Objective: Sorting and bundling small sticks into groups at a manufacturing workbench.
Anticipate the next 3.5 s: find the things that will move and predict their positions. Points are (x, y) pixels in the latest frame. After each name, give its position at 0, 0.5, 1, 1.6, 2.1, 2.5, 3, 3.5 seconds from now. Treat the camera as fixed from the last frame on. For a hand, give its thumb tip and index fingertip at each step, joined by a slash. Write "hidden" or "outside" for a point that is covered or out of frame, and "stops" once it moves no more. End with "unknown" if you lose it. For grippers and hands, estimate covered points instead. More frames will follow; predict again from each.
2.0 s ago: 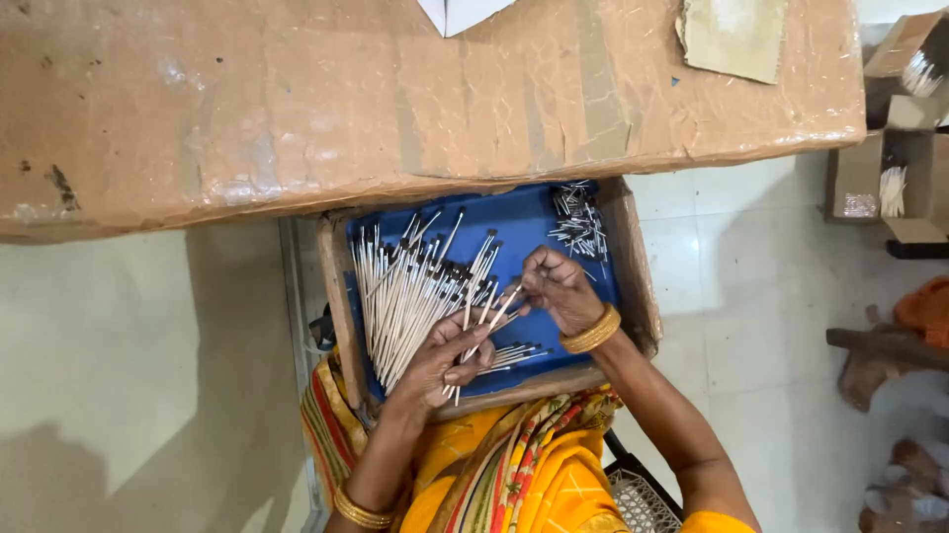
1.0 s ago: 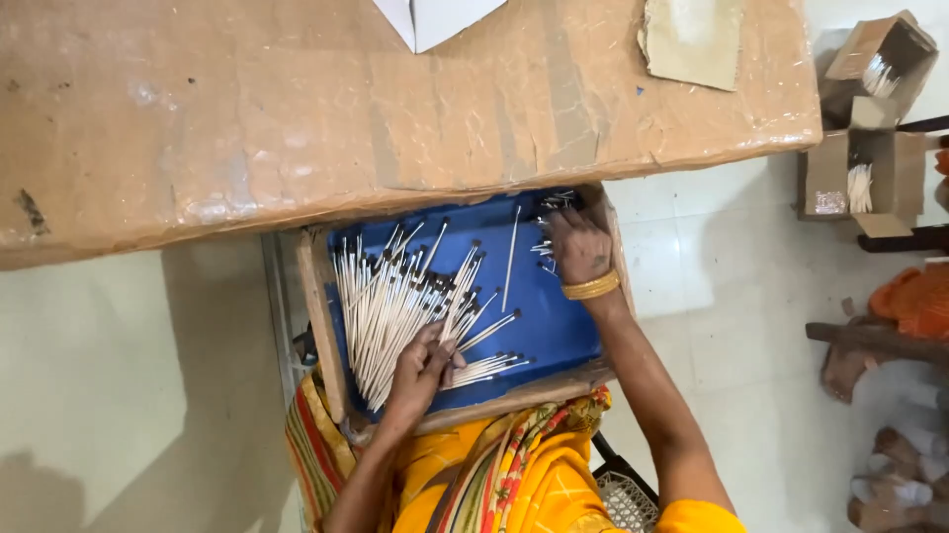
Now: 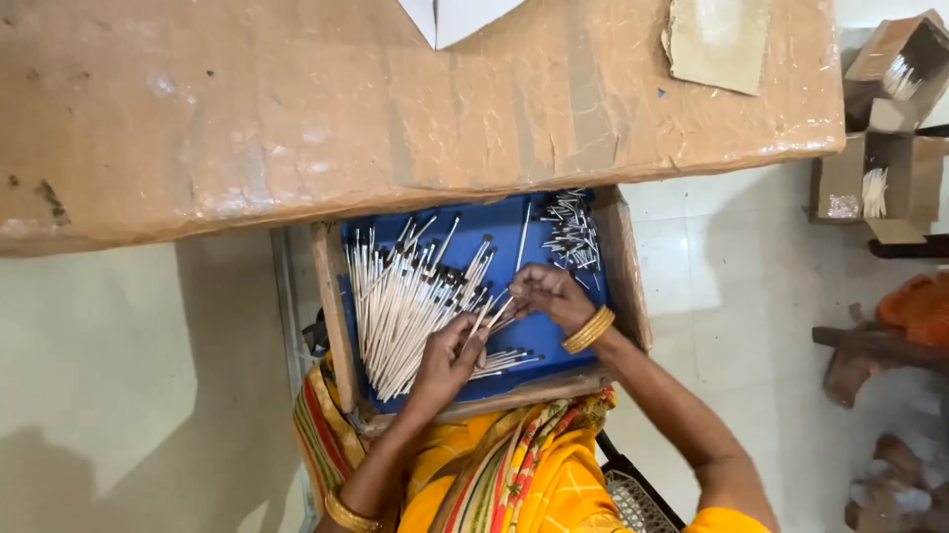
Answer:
few thin wooden brush handles: (480, 326) (449, 336) (447, 327) (476, 321) hidden hidden hidden hidden
left hand: (485, 335)/(492, 329) (456, 335)/(469, 329) (454, 330)/(459, 310) (470, 319)/(490, 310) (482, 326)/(459, 284) (590, 333)/(607, 292) (468, 153)/(473, 124) outside
right hand: (522, 285)/(520, 289) (495, 314)/(477, 306) (550, 225)/(538, 207) (529, 266)/(522, 261) (505, 278)/(513, 253) (666, 56)/(630, 62) outside outside

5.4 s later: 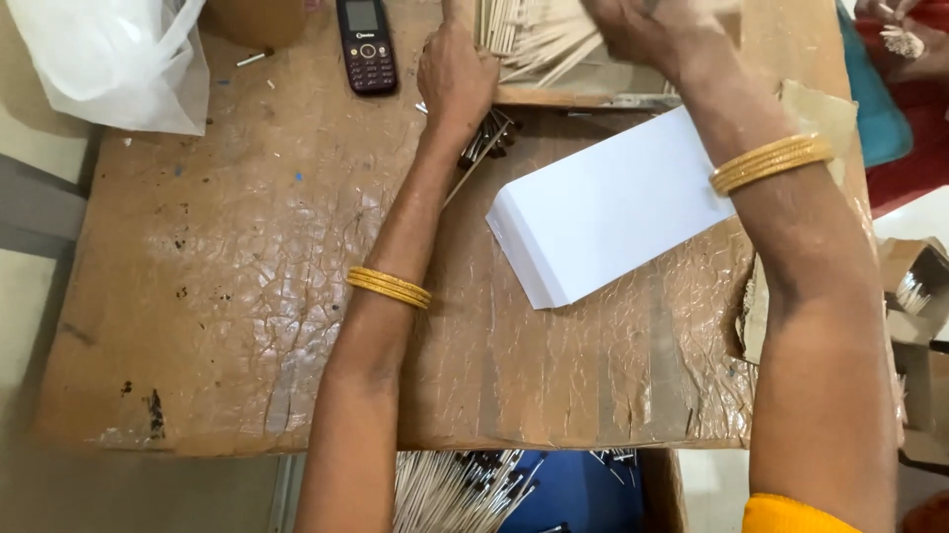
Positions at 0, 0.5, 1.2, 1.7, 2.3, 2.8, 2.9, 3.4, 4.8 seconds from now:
large bundle of plain wooden sticks: hidden hidden (749, 223) (731, 274) (695, 283) (650, 484) outside (519, 484) (532, 480)
left hand: (474, 50)/(458, 11) (464, 34)/(433, 18) (720, 295)/(698, 200) (707, 327)/(689, 225) (688, 323)/(699, 294) (643, 513)/(650, 456) outside (548, 517)/(548, 476) (559, 506)/(554, 469)

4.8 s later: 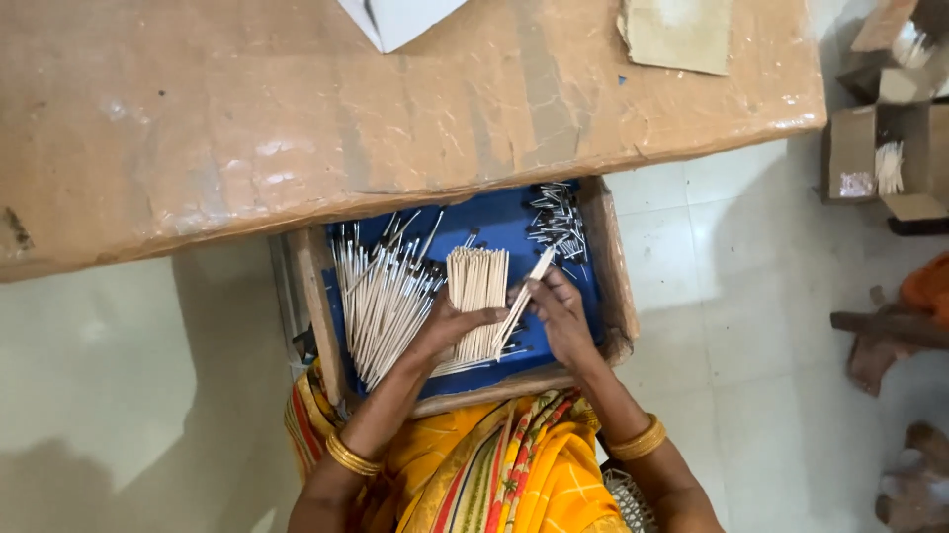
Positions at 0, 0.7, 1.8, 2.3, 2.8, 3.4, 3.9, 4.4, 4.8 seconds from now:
large bundle of plain wooden sticks: (477, 301) (447, 311) (442, 312) (439, 311) (447, 318) (451, 319) (450, 318) (453, 322) (454, 329)
smaller bunch of plain wooden sticks: (525, 296) (507, 357) (503, 354) (491, 335) (517, 292) (521, 301) (511, 354) (513, 294) (515, 325)
left hand: (502, 314)/(497, 287) (468, 323)/(464, 298) (466, 321)/(460, 297) (461, 315)/(429, 290) (472, 321)/(469, 294) (474, 324)/(463, 291) (466, 322)/(459, 292) (478, 328)/(470, 297) (476, 326)/(433, 306)
right hand: (532, 281)/(527, 281) (496, 340)/(462, 334) (491, 337)/(463, 334) (483, 329)/(471, 324) (506, 280)/(500, 289) (493, 305)/(492, 296) (494, 353)/(473, 342) (496, 303)/(492, 301) (502, 336)/(496, 324)

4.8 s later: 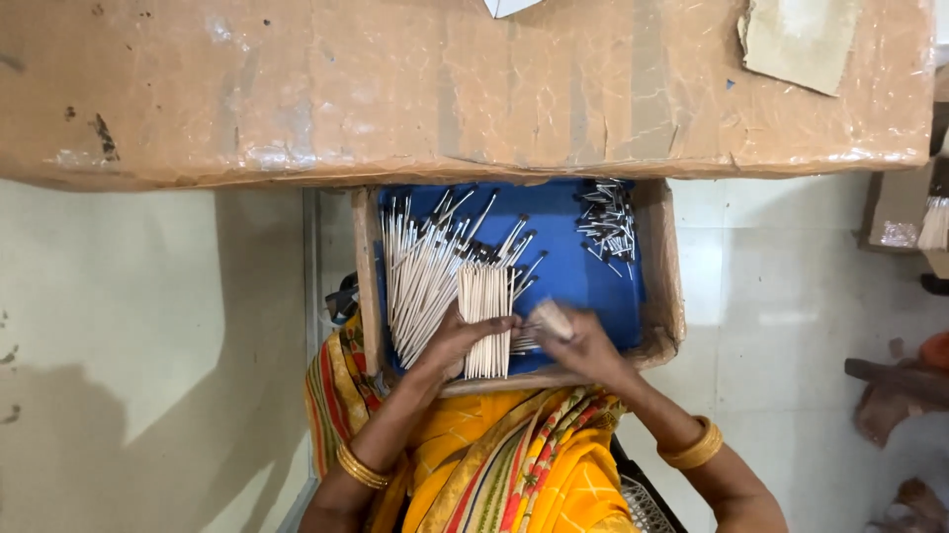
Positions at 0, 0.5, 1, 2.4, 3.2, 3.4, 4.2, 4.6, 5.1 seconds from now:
smaller bunch of plain wooden sticks: (552, 323) (541, 355) (557, 297) (562, 296) (568, 295) (559, 305) (543, 354) (553, 304) (563, 313)
left hand: (510, 319)/(466, 293) (501, 322)/(459, 299) (517, 325)/(502, 295) (513, 324)/(503, 295) (510, 321)/(492, 294) (508, 318)/(454, 303) (505, 317)/(493, 294) (516, 325)/(507, 296) (507, 316)/(469, 297)
right hand: (538, 332)/(532, 319) (531, 365)/(507, 334) (531, 306)/(537, 315) (544, 301)/(538, 305) (547, 293)/(538, 302) (538, 310)/(539, 320) (538, 360)/(508, 338) (523, 308)/(526, 303) (539, 318)/(536, 313)

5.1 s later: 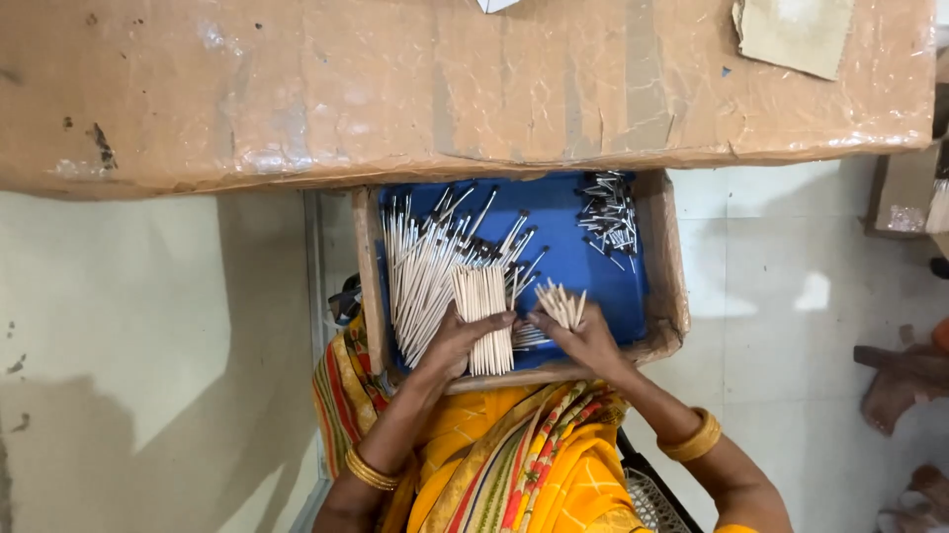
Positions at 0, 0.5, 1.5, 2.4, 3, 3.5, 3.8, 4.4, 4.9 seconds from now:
smaller bunch of plain wooden sticks: (562, 311) (545, 349) (574, 294) (597, 282) (565, 303) (564, 299) (540, 353) (541, 346) (563, 297)
left hand: (506, 316)/(468, 297) (504, 314)/(493, 293) (527, 320)/(519, 305) (512, 319)/(512, 304) (513, 317)/(502, 293) (506, 308)/(492, 298) (507, 314)/(504, 296) (496, 332)/(493, 301) (507, 322)/(510, 283)
right hand: (538, 317)/(535, 311) (536, 352)/(509, 331) (540, 295)/(541, 292) (577, 282)/(575, 268) (536, 308)/(536, 302) (535, 313)/(533, 297) (536, 366)/(505, 336) (535, 347)/(512, 337) (535, 312)/(532, 300)

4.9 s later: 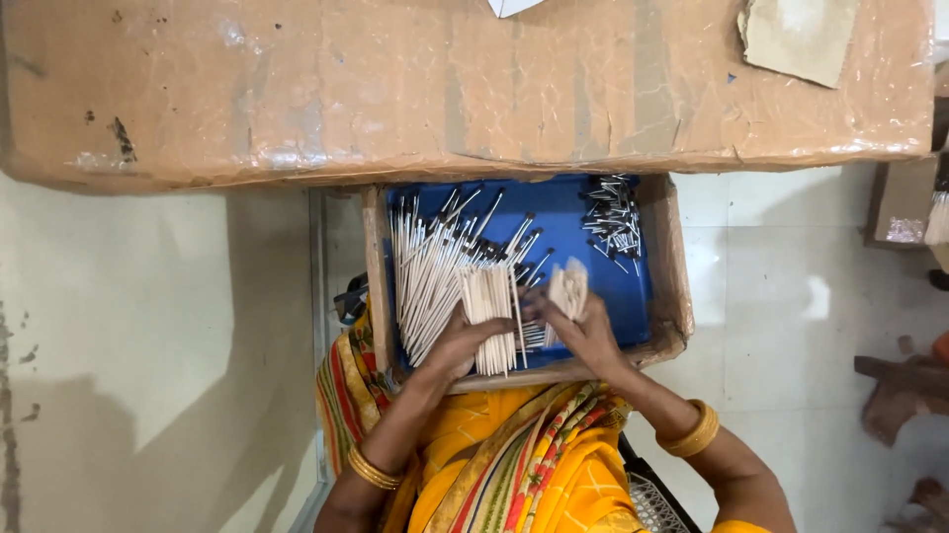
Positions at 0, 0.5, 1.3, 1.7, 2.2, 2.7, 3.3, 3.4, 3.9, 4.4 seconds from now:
smaller bunch of plain wooden sticks: (566, 298) (547, 307) (542, 349) (561, 303) (577, 310) (539, 350) (541, 346) (552, 346) (545, 299) (544, 301)
left hand: (511, 321)/(514, 283) (514, 326)/(505, 296) (504, 325)/(520, 298) (516, 318)/(517, 283) (507, 329)/(524, 299) (501, 337)/(512, 309) (505, 339)/(513, 310) (509, 338)/(519, 307) (516, 328)/(511, 295) (515, 323)/(502, 293)
right hand: (539, 312)/(535, 300) (531, 315)/(528, 295) (528, 342)/(513, 326) (532, 307)/(535, 297) (551, 320)/(545, 312) (534, 369)/(512, 325) (542, 349)/(520, 331) (536, 345)/(529, 323) (520, 311)/(517, 300) (517, 309)/(518, 299)

